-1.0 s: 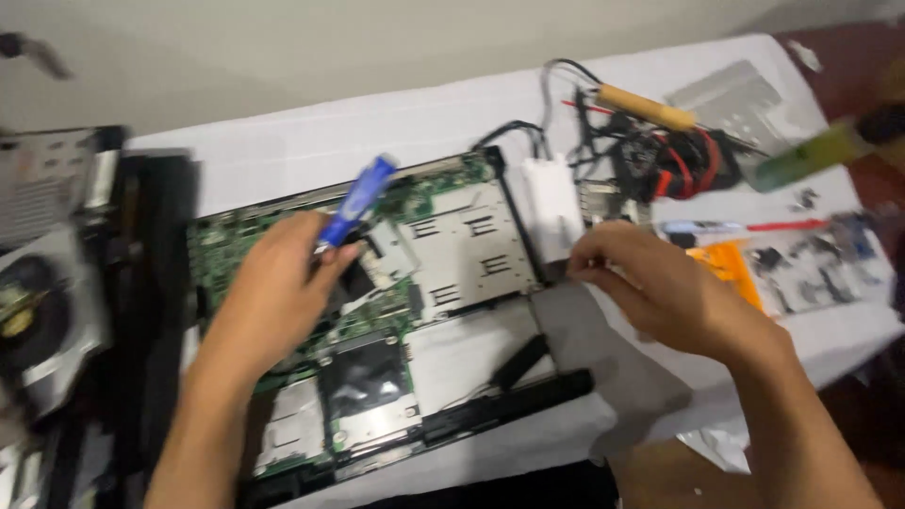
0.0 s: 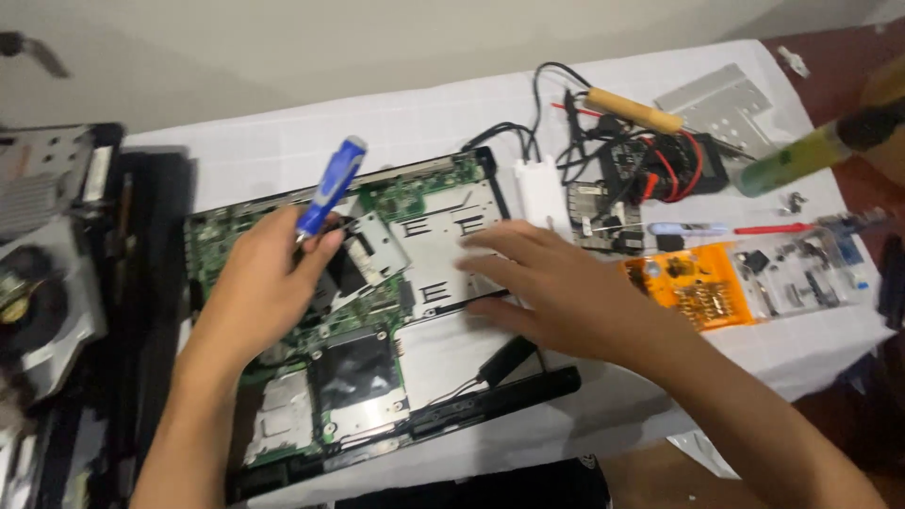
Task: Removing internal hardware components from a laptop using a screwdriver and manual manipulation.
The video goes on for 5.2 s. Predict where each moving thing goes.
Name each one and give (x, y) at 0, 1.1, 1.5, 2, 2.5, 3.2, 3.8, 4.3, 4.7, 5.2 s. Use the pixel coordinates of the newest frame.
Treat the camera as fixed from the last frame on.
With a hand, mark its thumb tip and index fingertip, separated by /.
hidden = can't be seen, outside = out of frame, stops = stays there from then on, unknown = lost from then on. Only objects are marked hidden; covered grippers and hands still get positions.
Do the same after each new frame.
blue-handled screwdriver: (328, 192) (251, 164) (248, 179) (245, 198) (255, 158) (174, 163) (207, 221) (284, 361) (304, 363) (101, 290)
perforated gray metal bracket with black patch: (359, 260) (351, 258) (202, 223) outside (1, 236) stops
black laptop speakers with wire: (506, 361) (506, 361) (506, 361) (506, 361) (506, 361) (506, 361) (506, 361) (506, 361) (506, 361) (460, 318)
left hand: (336, 234)/(305, 260) (278, 203)/(286, 230) (279, 207)/(291, 237) (263, 212)/(273, 236) (276, 210)/(286, 222) (206, 173)/(198, 140) (244, 234)/(255, 253) (257, 396)/(275, 345) (302, 400)/(306, 362) (183, 298)/(176, 284)
right hand: (476, 313)/(458, 268) (369, 310)/(305, 251) (146, 307)/(159, 275) outside (76, 203)/(36, 170) (338, 217)/(328, 203) (346, 215)/(340, 203) (342, 221)/(337, 211) (341, 222)/(335, 216) (369, 250)/(318, 360)

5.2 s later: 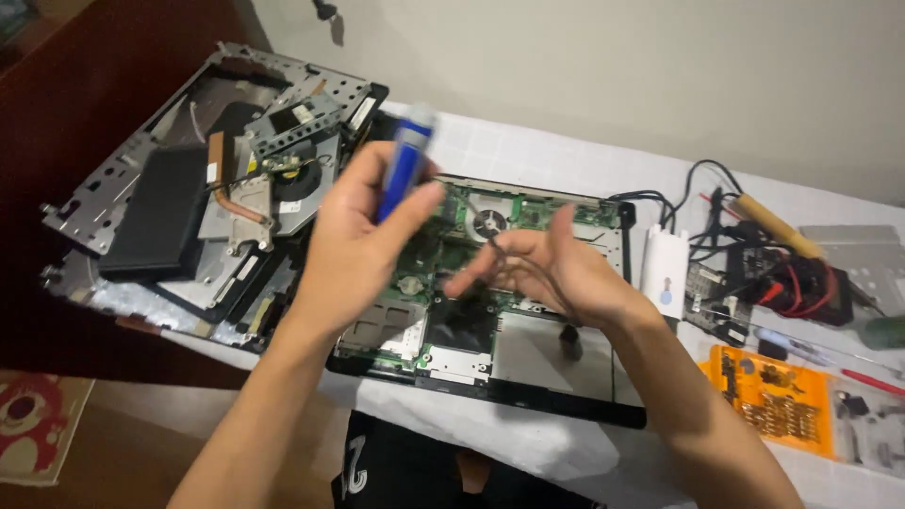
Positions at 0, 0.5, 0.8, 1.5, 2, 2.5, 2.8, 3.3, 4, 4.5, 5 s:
blue-handled screwdriver: (403, 170) (350, 210) (349, 232) outside (179, 194) (389, 240) (475, 233) (470, 258) (479, 240) (480, 249) (480, 258)
black laptop speakers with wire: (563, 320) (424, 250) (460, 215) (166, 10) (281, 124) (345, 189) stops
left hand: (442, 194)/(436, 186) (383, 229)/(390, 202) (377, 254)/(397, 224) (55, 184)/(50, 165) (195, 213)/(181, 200) (367, 259)/(392, 229) (438, 241)/(466, 216) (420, 258)/(464, 246) (486, 259)/(476, 244) (491, 265)/(470, 261) (476, 266)/(476, 259)
right hand: (567, 214)/(467, 287) (543, 233)/(532, 240) (411, 269)/(440, 160) outside (229, 67)/(247, 67) (564, 198)/(556, 180) (593, 240)/(588, 217) (585, 246)/(605, 200) (617, 245)/(618, 213) (618, 231)/(622, 230) (656, 244)/(623, 224)

